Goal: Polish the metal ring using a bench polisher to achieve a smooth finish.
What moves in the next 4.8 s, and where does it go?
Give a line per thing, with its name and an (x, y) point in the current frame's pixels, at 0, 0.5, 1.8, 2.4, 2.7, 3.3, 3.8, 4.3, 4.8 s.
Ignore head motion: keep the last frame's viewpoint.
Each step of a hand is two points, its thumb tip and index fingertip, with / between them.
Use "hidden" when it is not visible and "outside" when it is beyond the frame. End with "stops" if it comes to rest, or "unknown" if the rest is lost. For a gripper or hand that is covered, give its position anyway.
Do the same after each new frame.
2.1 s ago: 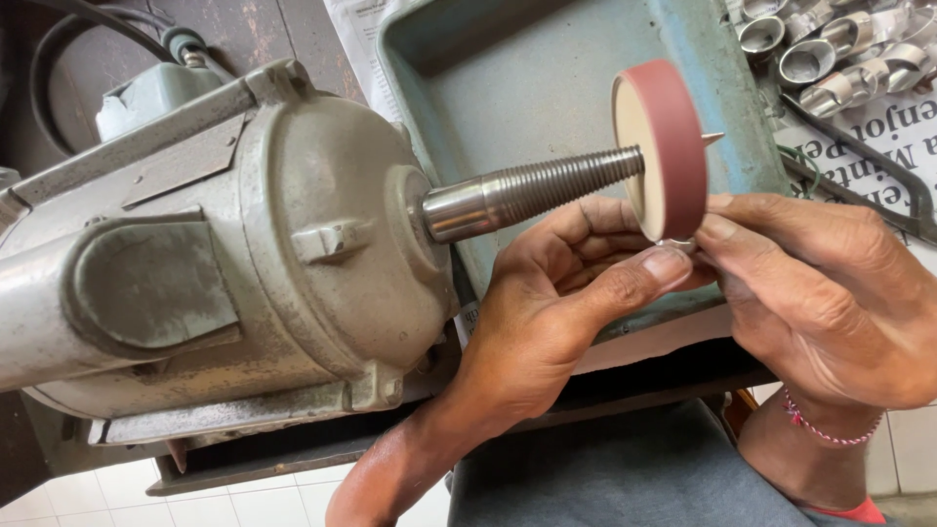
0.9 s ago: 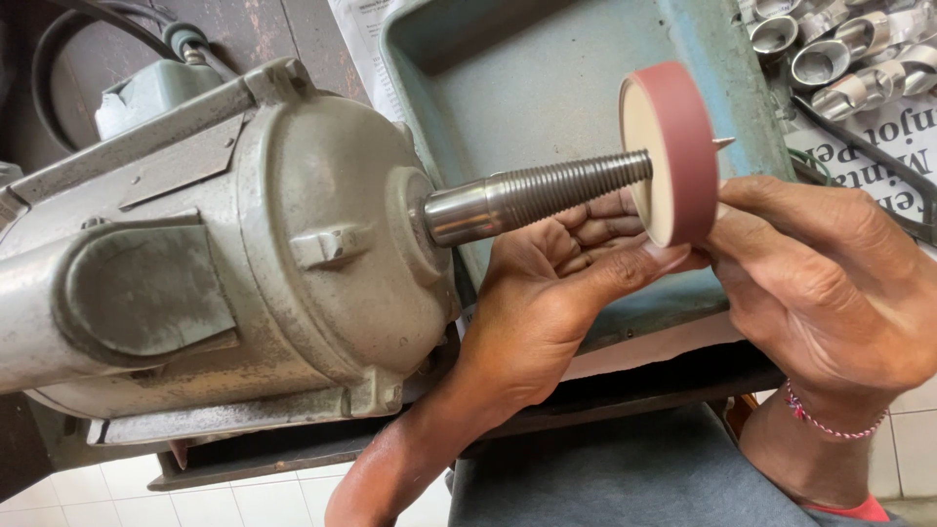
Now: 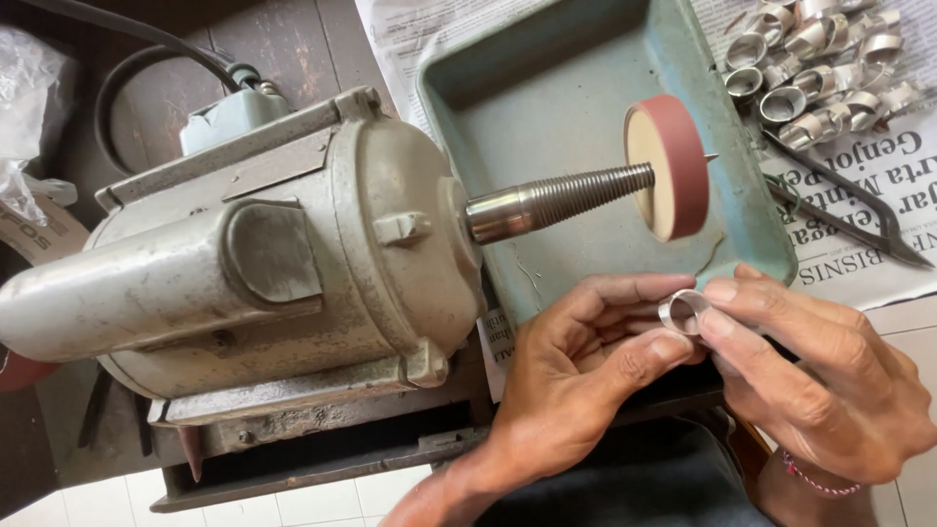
wide silver ring: (685, 313) (696, 317) (676, 274) (673, 272) (671, 271) hidden hidden hidden (690, 291)
left hand: (679, 347)/(681, 289) (681, 347)/(699, 289) (675, 301)/(666, 269) (673, 295)/(671, 261) (672, 292)/(672, 258) (662, 281)/(674, 249) (660, 277)/(670, 242) (655, 268)/(669, 238) (694, 330)/(685, 265)
right hand: (731, 334)/(712, 325) (734, 347)/(738, 331) (722, 274)/(717, 259) (712, 261)/(710, 257) (703, 257)/(703, 253) (701, 253)/(701, 249) (686, 248)/(698, 244) (689, 231)/(688, 238) (714, 310)/(718, 293)

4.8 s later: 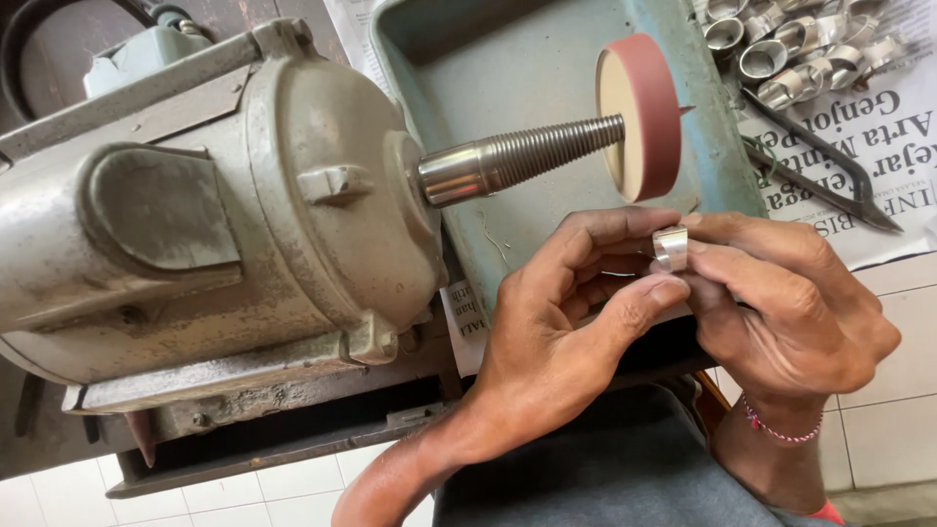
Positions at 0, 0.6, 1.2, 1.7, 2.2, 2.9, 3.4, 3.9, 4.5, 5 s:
wide silver ring: (671, 249) (678, 263) (674, 258) (684, 252) (679, 248) (676, 268) (669, 267) (670, 261) (666, 253) (668, 251)
left hand: (675, 288)/(667, 220) (675, 298)/(672, 236) (680, 293)/(658, 238) (666, 266)/(670, 224) (672, 284)/(654, 249) (701, 301)/(645, 249) (691, 296)/(638, 249) (681, 286)/(649, 232) (672, 273)/(655, 213) (686, 280)/(653, 236)
right hand: (696, 268)/(699, 251) (697, 269)/(689, 267) (692, 277)/(708, 253) (708, 260)/(748, 224) (692, 259)/(725, 233) (690, 275)/(691, 248) (688, 279)/(688, 251) (687, 277)/(708, 237) (685, 267)/(721, 239) (663, 252)/(713, 261)

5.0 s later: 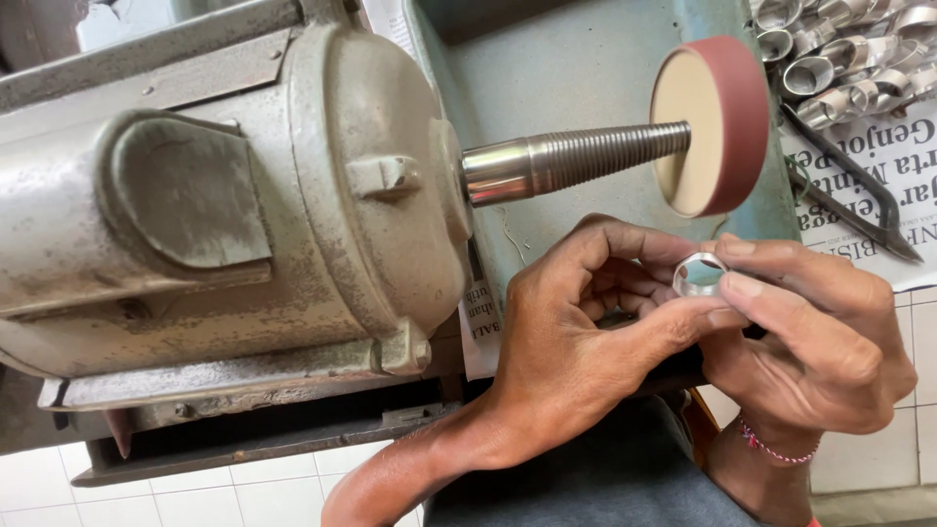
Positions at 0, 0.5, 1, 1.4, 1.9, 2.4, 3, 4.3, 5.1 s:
wide silver ring: (700, 277) (718, 260) (708, 236) (709, 232) hidden hidden hidden (710, 262) (710, 250)
left hand: (724, 312)/(685, 260) (683, 288)/(695, 241) (682, 255)/(681, 224) (681, 251)/(687, 223) (680, 247)/(688, 219) (683, 243)/(691, 219) (686, 249)/(684, 221) (709, 302)/(677, 258) (686, 271)/(697, 237)
right hand: (689, 275)/(745, 291) (724, 282)/(744, 246) (704, 229)/(686, 211) (711, 226)/(733, 200) (704, 222)/(717, 193) (705, 225)/(739, 192) (708, 224)/(710, 180) (731, 282)/(739, 233) (726, 266)/(749, 222)

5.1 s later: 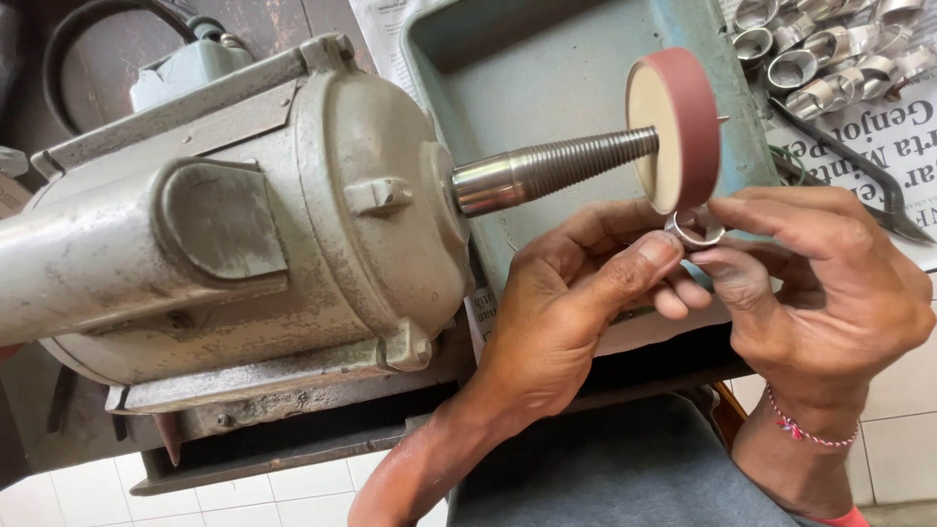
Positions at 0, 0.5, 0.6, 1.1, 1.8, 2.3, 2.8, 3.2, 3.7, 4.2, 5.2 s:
wide silver ring: (695, 228) (688, 216) (688, 217) (695, 233) (705, 256) (703, 262) (703, 259) (699, 254) (653, 233) (635, 215) (627, 208)
left hand: (668, 248)/(683, 217) (654, 229)/(681, 211) (654, 227)/(679, 209) (646, 214)/(676, 202) (677, 276)/(702, 226) (677, 281)/(697, 235) (679, 279)/(699, 237) (672, 273)/(698, 220) (641, 264)/(651, 196) (621, 237)/(643, 187) (621, 232)/(640, 185)
right hand: (713, 243)/(735, 199) (698, 209)/(726, 197) (698, 211)/(724, 191) (694, 189)/(716, 197) (726, 277)/(758, 249) (721, 277)/(769, 256) (724, 276)/(773, 252) (724, 271)/(774, 250) (682, 239)/(708, 231) (681, 253)/(672, 241) (683, 243)/(672, 232)

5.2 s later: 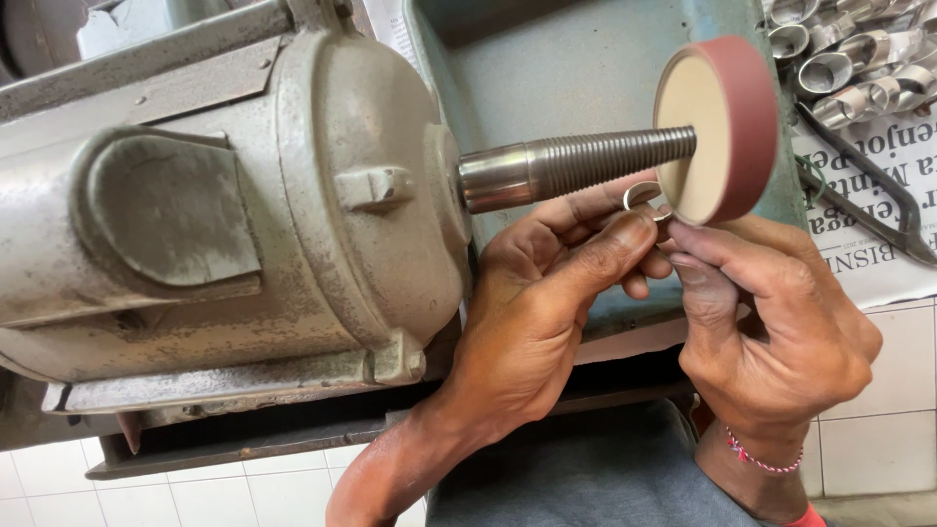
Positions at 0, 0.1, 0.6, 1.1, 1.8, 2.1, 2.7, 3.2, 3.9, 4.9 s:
wide silver ring: (647, 202) (646, 200) (659, 245) (676, 272) (673, 258) (677, 262) (680, 257) (663, 227) (655, 209) (680, 300)
left hand: (642, 227)/(662, 178) (642, 227)/(665, 181) (649, 274)/(660, 212) (663, 302)/(673, 238) (660, 287)/(677, 222) (666, 288)/(683, 224) (676, 284)/(685, 222) (657, 255)/(664, 209) (658, 233)/(673, 198) (677, 332)/(683, 262)
right hand: (704, 243)/(691, 231) (703, 243)/(692, 231) (711, 295)/(698, 270) (726, 307)/(737, 287) (714, 286)/(726, 277) (713, 290)/(735, 283) (719, 287)/(736, 287) (693, 277)/(697, 263) (699, 270)/(692, 247) (723, 351)/(720, 327)

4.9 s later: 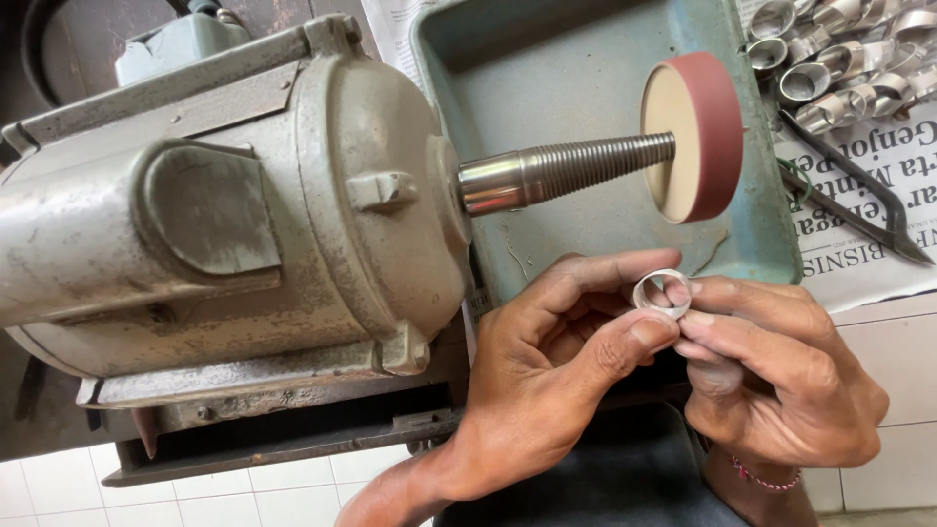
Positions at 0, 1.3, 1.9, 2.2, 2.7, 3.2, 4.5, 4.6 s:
wide silver ring: (662, 296) (678, 252) (665, 244) (674, 255) (687, 273) (698, 301) (716, 297) (720, 302)
left hand: (657, 324)/(664, 260) (661, 275)/(682, 233) (655, 263)/(679, 225) (651, 236)/(682, 202) (680, 303)/(705, 245) (695, 336)/(720, 258) (690, 328)/(710, 261) (692, 330)/(718, 268)
right hand: (703, 343)/(701, 321) (716, 283)/(723, 274) (705, 250)/(723, 263) (696, 220)/(725, 232) (718, 309)/(726, 306) (725, 340)/(754, 352) (745, 316)/(719, 325) (741, 320)/(728, 330)

